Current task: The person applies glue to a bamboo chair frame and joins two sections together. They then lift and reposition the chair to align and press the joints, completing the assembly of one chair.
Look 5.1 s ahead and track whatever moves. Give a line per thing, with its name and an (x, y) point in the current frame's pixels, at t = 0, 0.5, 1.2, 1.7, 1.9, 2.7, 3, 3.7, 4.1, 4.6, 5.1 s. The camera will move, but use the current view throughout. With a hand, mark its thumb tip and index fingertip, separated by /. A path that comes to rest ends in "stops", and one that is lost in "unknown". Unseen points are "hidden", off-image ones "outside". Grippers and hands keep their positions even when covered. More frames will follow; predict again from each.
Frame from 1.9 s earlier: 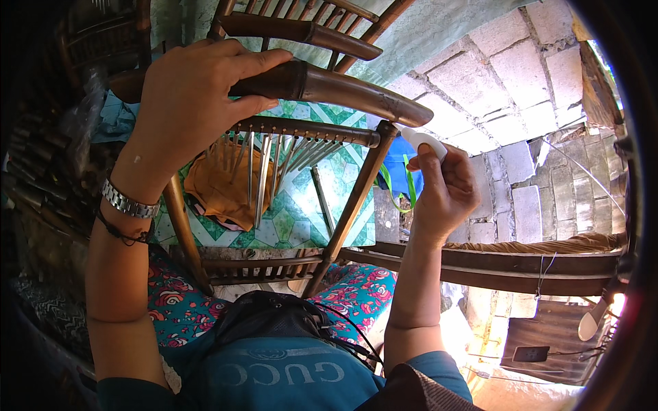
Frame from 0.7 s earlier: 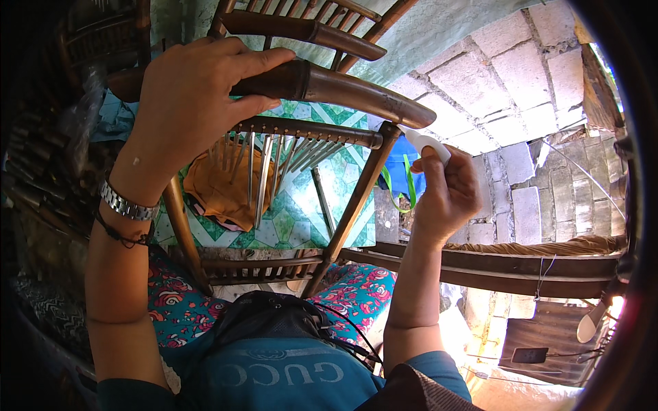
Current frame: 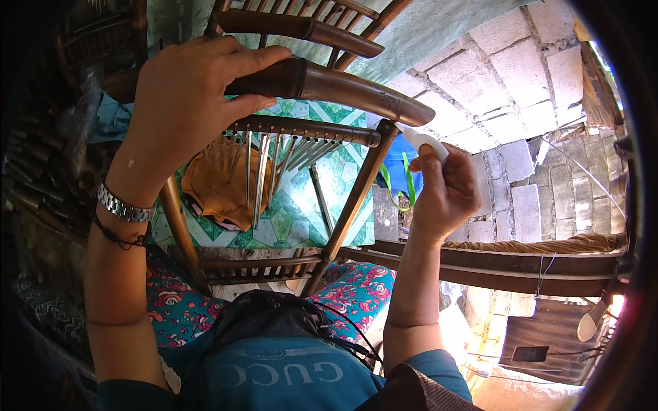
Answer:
small white glue bottle: (426, 144) (430, 144) (426, 140) (432, 142) (427, 139) (432, 143) (436, 143) (426, 129) (417, 120) (415, 121) (423, 128)
bamboo frame with metal chimes: (278, 170) (276, 169) (275, 168) (275, 167) (275, 167) (275, 166) (276, 166) (271, 165) stops
right hand: (426, 150)/(431, 147) (429, 147)/(434, 146) (428, 144)/(432, 142) (433, 145)/(437, 141) (429, 143)/(433, 140) (432, 147)/(438, 144) (434, 145)/(440, 143) (430, 131)/(432, 131) (421, 119)/(423, 121) (419, 118)/(421, 119) (428, 128)/(430, 126)

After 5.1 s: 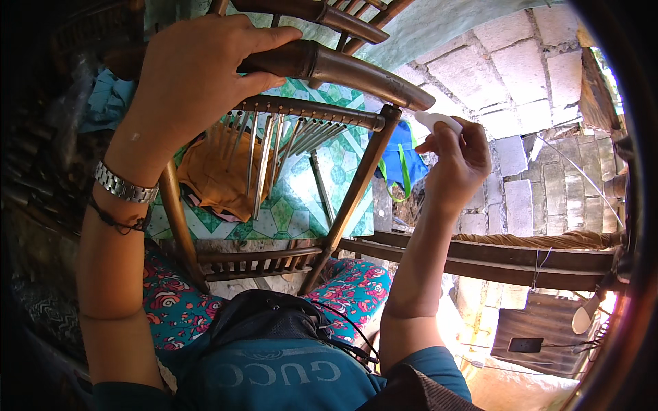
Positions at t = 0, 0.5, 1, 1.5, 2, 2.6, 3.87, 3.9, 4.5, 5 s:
small white glue bottle: (438, 122) (446, 130) (436, 122) (430, 116) (426, 114) (438, 121) hidden hidden (334, 134) (334, 134)
bamboo frame with metal chimes: (277, 156) (274, 158) (269, 159) (268, 159) (267, 158) (268, 159) (268, 166) (266, 166) (263, 170) (266, 184)
left hand: (271, 77)/(291, 34) (269, 75)/(294, 33) (270, 74)/(293, 32) (272, 75)/(293, 33) (273, 75)/(294, 33) (276, 75)/(298, 33) (269, 74)/(298, 29) (269, 74)/(296, 28) (269, 78)/(295, 29) (273, 101)/(313, 21)
right hand: (443, 123)/(444, 121) (450, 133)/(451, 115) (436, 120)/(437, 105) (433, 119)/(430, 105) (433, 117)/(430, 103) (440, 125)/(441, 115) (360, 123)/(399, 62) (362, 122)/(395, 65) (409, 161)/(376, 148) (394, 168)/(356, 176)

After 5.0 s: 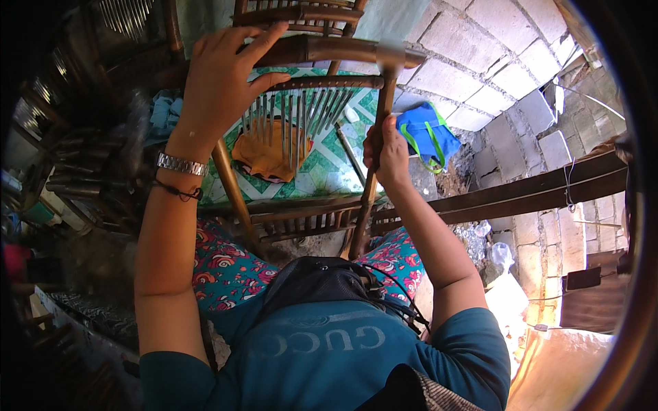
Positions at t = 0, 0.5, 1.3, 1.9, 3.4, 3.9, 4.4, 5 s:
bamboo frame with metal chimes: (294, 139) (345, 83) (441, 20) (466, 48) (450, 73) (449, 70) (462, 67) (462, 67)
bamboo frame with metal chimes: (298, 16) (298, 16) (298, 16) (298, 16) (298, 16) (298, 16) (298, 16) outside
left hand: (283, 77)/(287, 28) (242, 73)/(222, 47) outside (446, 30)/(438, 22) (433, 77)/(426, 67) (432, 84)/(426, 64) outside outside
right hand: (394, 115)/(371, 134) (476, 72)/(441, 87) unknown

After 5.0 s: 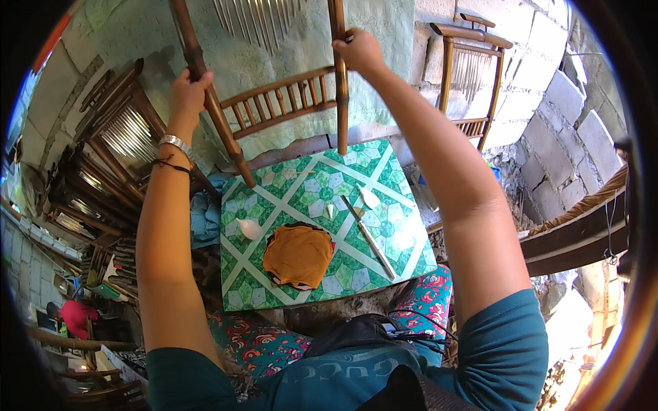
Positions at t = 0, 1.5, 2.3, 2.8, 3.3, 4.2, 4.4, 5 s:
bamboo frame with metal chimes: (269, 46) (482, 104) (446, 68) (423, 46) (386, 40) (386, 44) (386, 52) (407, 50)
left hand: (213, 71)/(206, 71) (465, 123)/(454, 112) (376, 49)/(378, 54) (295, 39)/(307, 42) (262, 49)/(276, 48) (277, 43)/(287, 49) (277, 41)/(289, 45) (282, 36)/(295, 42)
right hand: (332, 42)/(344, 35) (507, 111)/(513, 107) (507, 121)/(507, 114) (479, 120)/(500, 108) (441, 119)/(496, 90) (406, 127)/(487, 70) (402, 123)/(454, 57) (388, 149)/(397, 110)

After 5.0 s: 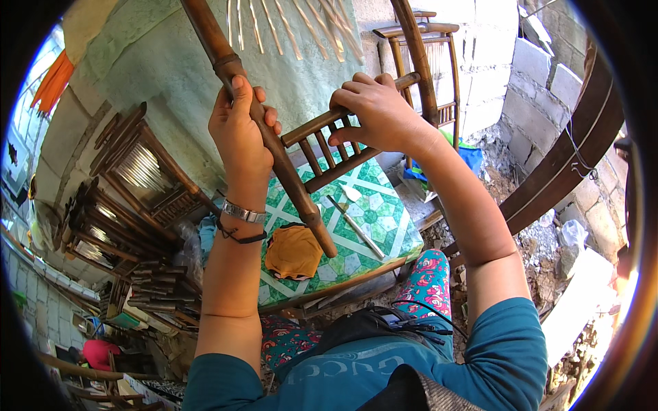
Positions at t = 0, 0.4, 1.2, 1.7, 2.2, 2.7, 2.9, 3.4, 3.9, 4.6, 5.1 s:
bamboo frame with metal chimes: (321, 62) (318, 64) (395, 43) (450, 76) (449, 93) (443, 95) (440, 91) (437, 96) (437, 95) (417, 92) (417, 92)
left hand: (237, 76)/(249, 77) (239, 81)/(251, 86) (348, 35)/(347, 41) (429, 90)/(420, 88) (430, 110)/(424, 108) (426, 112)/(422, 108) (420, 111)/(416, 108) (419, 120)/(413, 117) (416, 128)/(404, 117) (278, 161)/(273, 140) (114, 230)/(111, 226)
right hand: (337, 138)/(338, 108) (318, 154)/(327, 121) (448, 24)/(449, 25) (481, 67)/(489, 64) (474, 93)/(481, 89) (472, 95)/(477, 88) (469, 95)/(473, 87) (462, 107)/(470, 100) (433, 168)/(435, 164) (452, 175)/(456, 173) (455, 158)/(456, 157)

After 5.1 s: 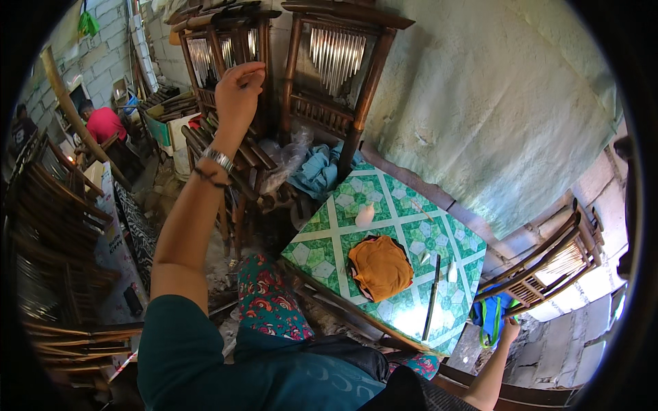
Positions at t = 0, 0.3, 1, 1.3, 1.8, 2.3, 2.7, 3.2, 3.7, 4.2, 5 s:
bamboo frame with metal chimes: (331, 80) (331, 80) (341, 79) (339, 81) (328, 82) (438, 133) (476, 172) (480, 179) (492, 156) (501, 152) (496, 149)
round orange cloth pad: (379, 268) (379, 268) (379, 268) (379, 268) (379, 268) (379, 268) (379, 268) (379, 268) (379, 268) (367, 273) (620, 183)
left hand: (268, 69)/(268, 63) (310, 60)/(308, 54) (293, 78)/(284, 73) (297, 82)/(288, 72) (285, 47)/(272, 34) (390, 64)/(382, 48) (444, 127)/(437, 106) (468, 102)/(456, 106) (465, 105)/(448, 102) (462, 112)/(451, 115) (458, 115)/(449, 116)
right hand: (506, 318)/(507, 318) (529, 302)/(529, 301) (386, 100)/(403, 100) (367, 86)/(381, 99) (390, 52)/(404, 65) (530, 108)/(536, 116) (548, 170)/(555, 174) (526, 219)/(533, 216) (393, 275)/(414, 262) (379, 267)/(405, 254) (617, 203)/(629, 194)

